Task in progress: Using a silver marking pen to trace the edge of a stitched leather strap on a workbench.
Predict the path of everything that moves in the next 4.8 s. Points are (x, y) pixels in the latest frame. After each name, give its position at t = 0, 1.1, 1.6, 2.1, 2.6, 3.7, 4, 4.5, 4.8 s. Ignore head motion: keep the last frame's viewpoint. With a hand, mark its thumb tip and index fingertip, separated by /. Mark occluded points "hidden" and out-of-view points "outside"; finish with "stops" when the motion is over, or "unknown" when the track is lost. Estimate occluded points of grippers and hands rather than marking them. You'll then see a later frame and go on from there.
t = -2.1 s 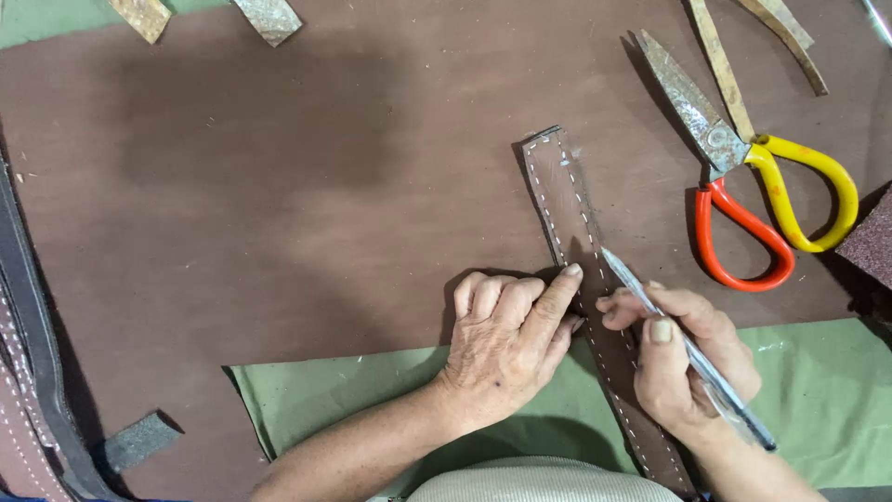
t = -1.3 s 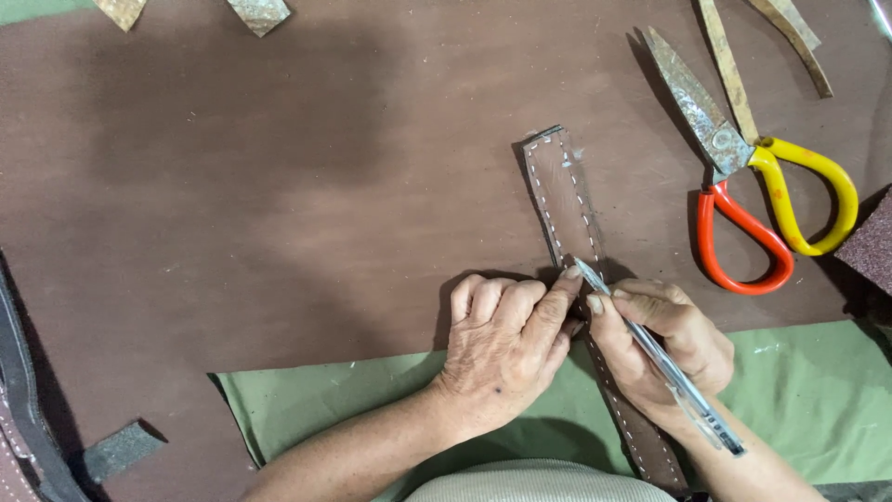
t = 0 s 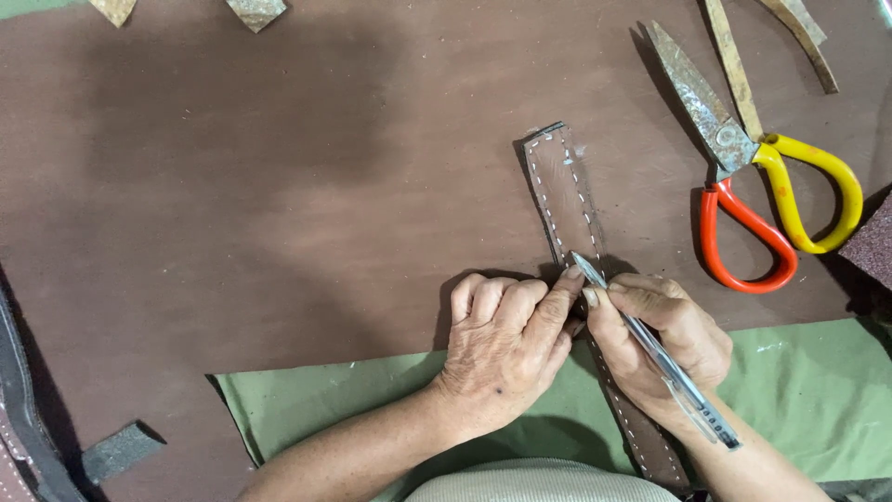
right hand: (596, 287)/(614, 290) (597, 284)/(609, 287) (591, 279)/(612, 327) (599, 280)/(621, 289) (605, 279)/(622, 291) (610, 276)/(630, 283) (611, 279)/(627, 284) (611, 278)/(632, 284) (611, 278)/(636, 285)

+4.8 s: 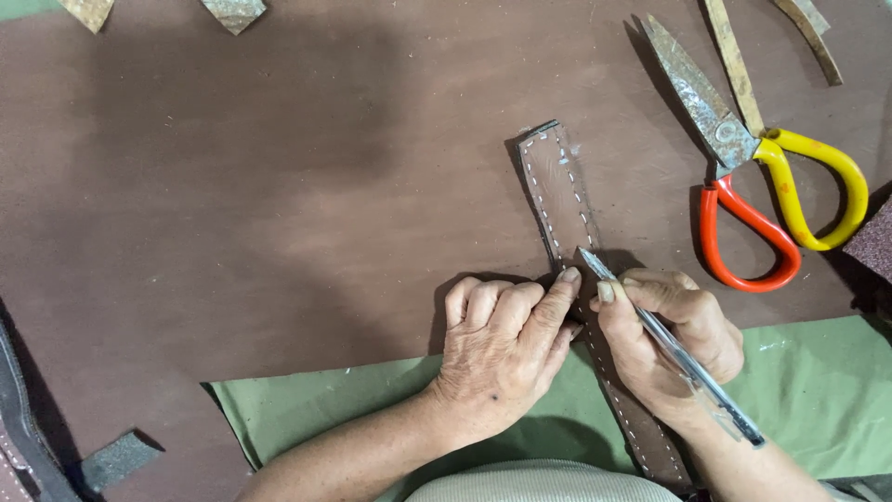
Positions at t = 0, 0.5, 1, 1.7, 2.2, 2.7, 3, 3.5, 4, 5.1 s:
silver marking pen: (672, 347) (672, 347) (672, 351) (669, 348) (672, 354) (660, 353) (664, 353) (671, 351) (661, 351) (684, 382)
right hand: (609, 279)/(635, 286) (610, 285)/(618, 284) (606, 287)/(624, 323) (609, 280)/(631, 290) (605, 288)/(602, 293) (594, 286)/(623, 336) (603, 282)/(624, 294) (608, 286)/(613, 291) (597, 283)/(607, 313) (613, 319)/(602, 318)

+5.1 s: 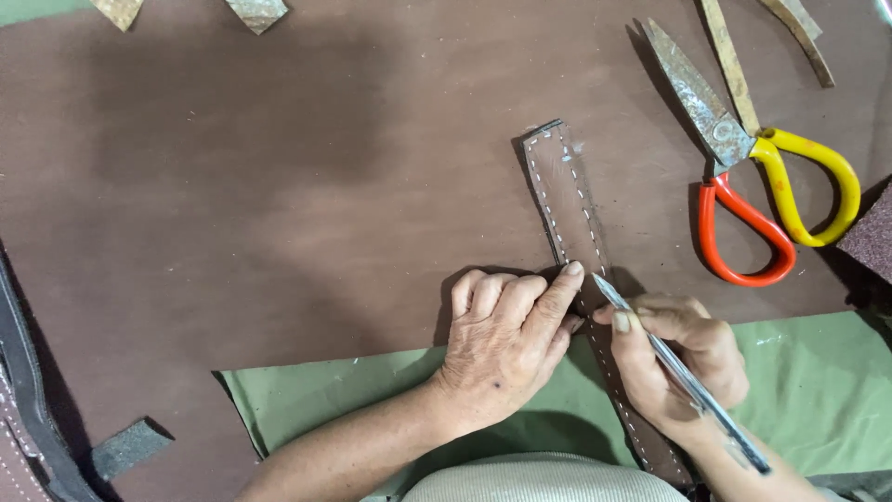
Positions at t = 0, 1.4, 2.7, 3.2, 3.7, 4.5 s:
left hand: (573, 315)/(575, 268) (569, 305)/(586, 294) stops
right hand: (613, 312)/(602, 312) (607, 315)/(631, 345) (610, 309)/(618, 327) (612, 312)/(637, 324) (608, 312)/(612, 324) (607, 304)/(615, 337)

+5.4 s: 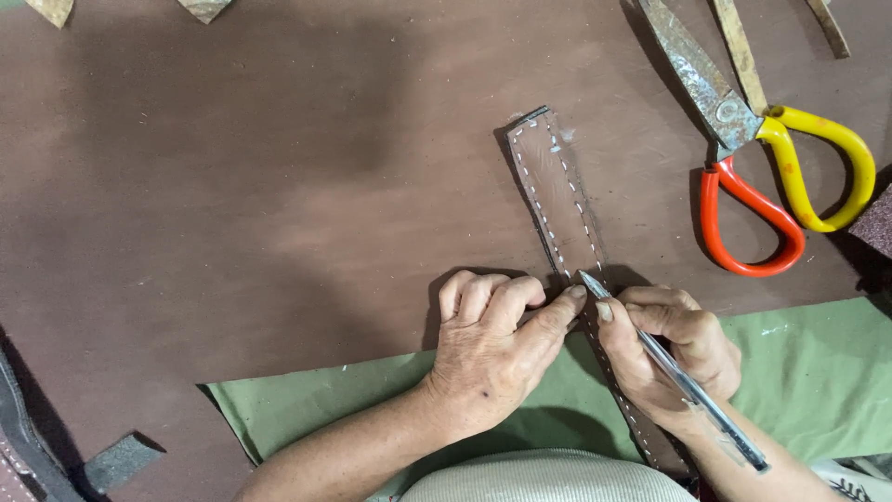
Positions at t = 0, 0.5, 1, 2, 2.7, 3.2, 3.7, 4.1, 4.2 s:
silver marking pen: (673, 370) (677, 370) (680, 369) (685, 366) (688, 368) (688, 370) (692, 397) (681, 397) (680, 396)
left hand: (562, 305)/(581, 292) (564, 304)/(578, 293) (562, 306)/(579, 294) (564, 306)/(578, 295) (564, 305)/(579, 295) (563, 306)/(579, 294) (554, 308)/(593, 306) stops
right hand: (604, 298)/(607, 323) (608, 296)/(612, 307) (610, 295)/(614, 306) (615, 293)/(610, 312) (615, 294)/(611, 311) (617, 295)/(616, 311) (627, 345)/(652, 345) (616, 334)/(627, 356) (615, 333)/(618, 337)

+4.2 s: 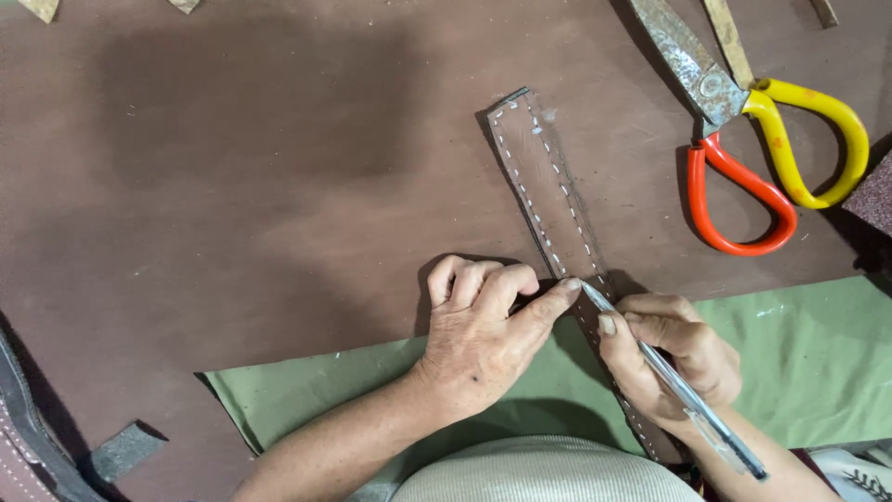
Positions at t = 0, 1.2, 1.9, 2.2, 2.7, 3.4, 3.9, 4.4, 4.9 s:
left hand: (546, 290)/(577, 284) (538, 294)/(568, 301) stops

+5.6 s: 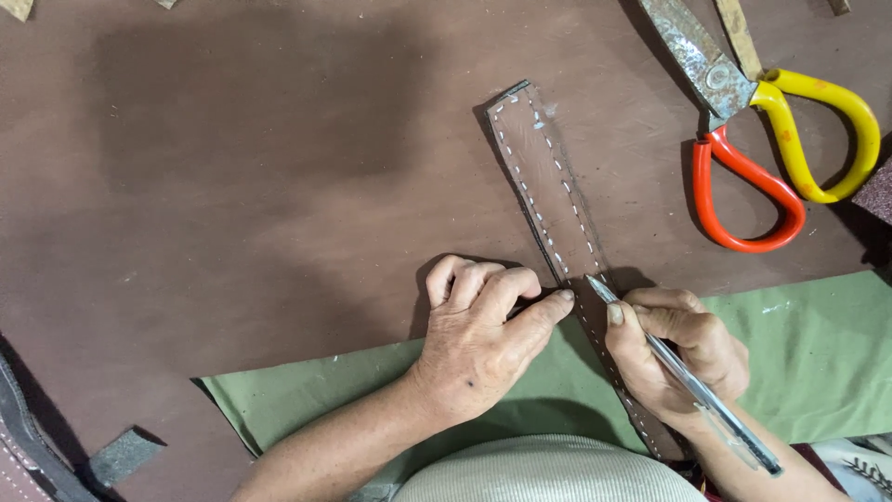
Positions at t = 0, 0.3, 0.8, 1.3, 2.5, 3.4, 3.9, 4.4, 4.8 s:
silver marking pen: (683, 374) (683, 374) (686, 373) (691, 374) (714, 376) (765, 388) (706, 405) (697, 403) (698, 399)
left hand: (544, 297)/(566, 300) (544, 295)/(566, 299) (543, 295)/(565, 299) (545, 295)/(567, 300) (549, 316)/(577, 315) (549, 334)/(586, 342) (556, 335)/(588, 338) stops
right hand: (618, 301)/(625, 312) (614, 301)/(619, 312) (621, 298)/(627, 314) (623, 299)/(628, 314) (637, 299)/(617, 334) (705, 326)/(713, 347) (641, 337)/(666, 353) (632, 335)/(648, 353) (632, 331)/(648, 349)

